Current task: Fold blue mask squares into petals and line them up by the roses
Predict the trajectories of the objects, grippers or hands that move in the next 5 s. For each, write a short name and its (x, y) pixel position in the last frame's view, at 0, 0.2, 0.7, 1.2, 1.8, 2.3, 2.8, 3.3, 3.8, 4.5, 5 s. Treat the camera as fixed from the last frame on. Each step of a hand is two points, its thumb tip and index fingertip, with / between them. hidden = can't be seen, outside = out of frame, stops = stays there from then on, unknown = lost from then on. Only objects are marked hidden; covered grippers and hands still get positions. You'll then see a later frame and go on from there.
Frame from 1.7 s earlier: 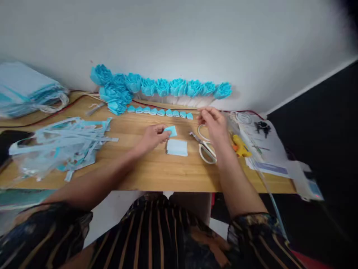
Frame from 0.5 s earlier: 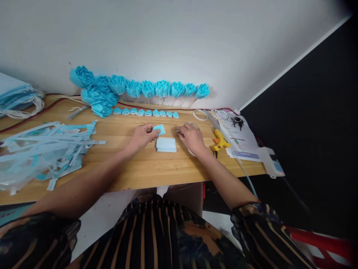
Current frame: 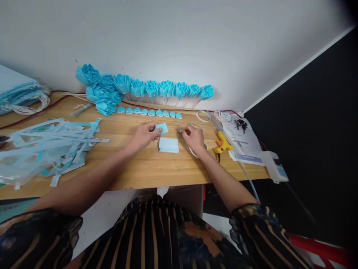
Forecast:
right hand: (183, 131)/(182, 132) (183, 131)/(182, 133) (178, 129)/(174, 129) (171, 133)/(166, 131) (170, 134)/(165, 133) (168, 138)/(164, 132) (167, 134)/(161, 124) (168, 130)/(165, 121) (168, 131)/(166, 121) (185, 137)/(183, 137) (185, 136)/(182, 136)

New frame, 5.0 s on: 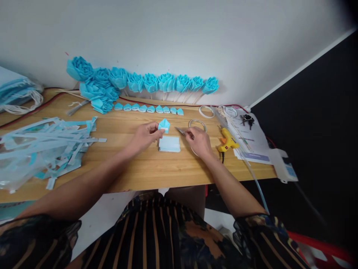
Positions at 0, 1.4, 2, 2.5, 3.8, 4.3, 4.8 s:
right hand: (187, 133)/(184, 134) (174, 128)/(168, 127) (173, 129)/(167, 128) (173, 129)/(167, 128) (168, 134)/(165, 120) (170, 130)/(167, 120) (172, 128)/(168, 120)

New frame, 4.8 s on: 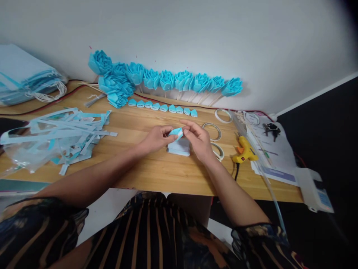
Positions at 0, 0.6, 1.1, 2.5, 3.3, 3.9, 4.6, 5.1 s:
right hand: (184, 130)/(180, 121) (188, 126)/(183, 121) (179, 135)/(177, 122) (182, 130)/(179, 123) (180, 133)/(179, 121) (180, 132)/(179, 121) (176, 137)/(177, 121) (191, 124)/(185, 118)

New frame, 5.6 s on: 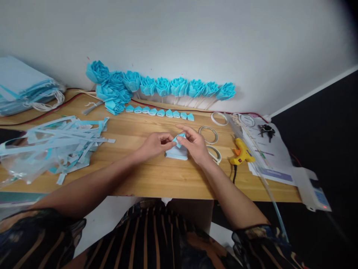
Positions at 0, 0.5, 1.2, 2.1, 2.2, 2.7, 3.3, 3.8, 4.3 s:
blue mask-fabric petal: (179, 140) (176, 133) (176, 135) (178, 138) (180, 140) (180, 143) (209, 119) (199, 118) (198, 117)
right hand: (177, 137)/(175, 127) (181, 133)/(178, 124) (182, 132)/(181, 124) (176, 139)/(175, 127) (177, 139)/(174, 127) (178, 144)/(177, 138) (207, 120)/(209, 119) (202, 121)/(198, 115) (200, 117)/(198, 111)

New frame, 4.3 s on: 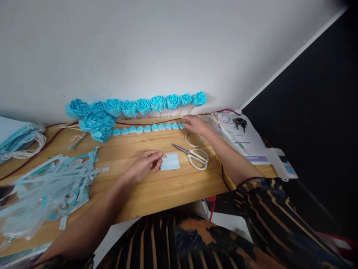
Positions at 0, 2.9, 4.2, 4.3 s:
white-handled scissors: (193, 155) (196, 159) (205, 163) (205, 163)
right hand: (183, 125)/(180, 120) (196, 146)/(195, 144) (225, 163)/(224, 159) (225, 163)/(224, 159)

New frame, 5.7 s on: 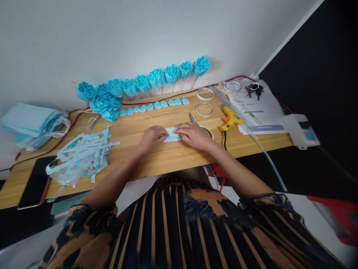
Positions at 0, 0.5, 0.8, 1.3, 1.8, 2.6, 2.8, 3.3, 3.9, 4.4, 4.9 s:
pale blue mask square: (172, 134) (169, 114) (164, 116) (162, 118) (161, 120) (159, 122) (159, 122) (160, 122) (163, 121) (163, 123) (167, 124)
left hand: (166, 135)/(169, 136) (164, 114)/(165, 114) (154, 106)/(169, 118) (161, 119)/(162, 118) (161, 119)/(162, 118) (160, 119)/(162, 119) (161, 120)/(162, 119) (163, 122)/(165, 120) (164, 121)/(164, 116) (165, 126)/(162, 115) (166, 127)/(165, 116)
right hand: (181, 134)/(174, 134) (178, 112)/(176, 115) (173, 115)/(170, 117) (174, 122)/(169, 121) (172, 125)/(165, 123) (169, 123)/(167, 122) (170, 124)/(166, 120) (170, 123)/(170, 124) (172, 122)/(169, 117) (170, 124)/(168, 113) (170, 125)/(167, 115)

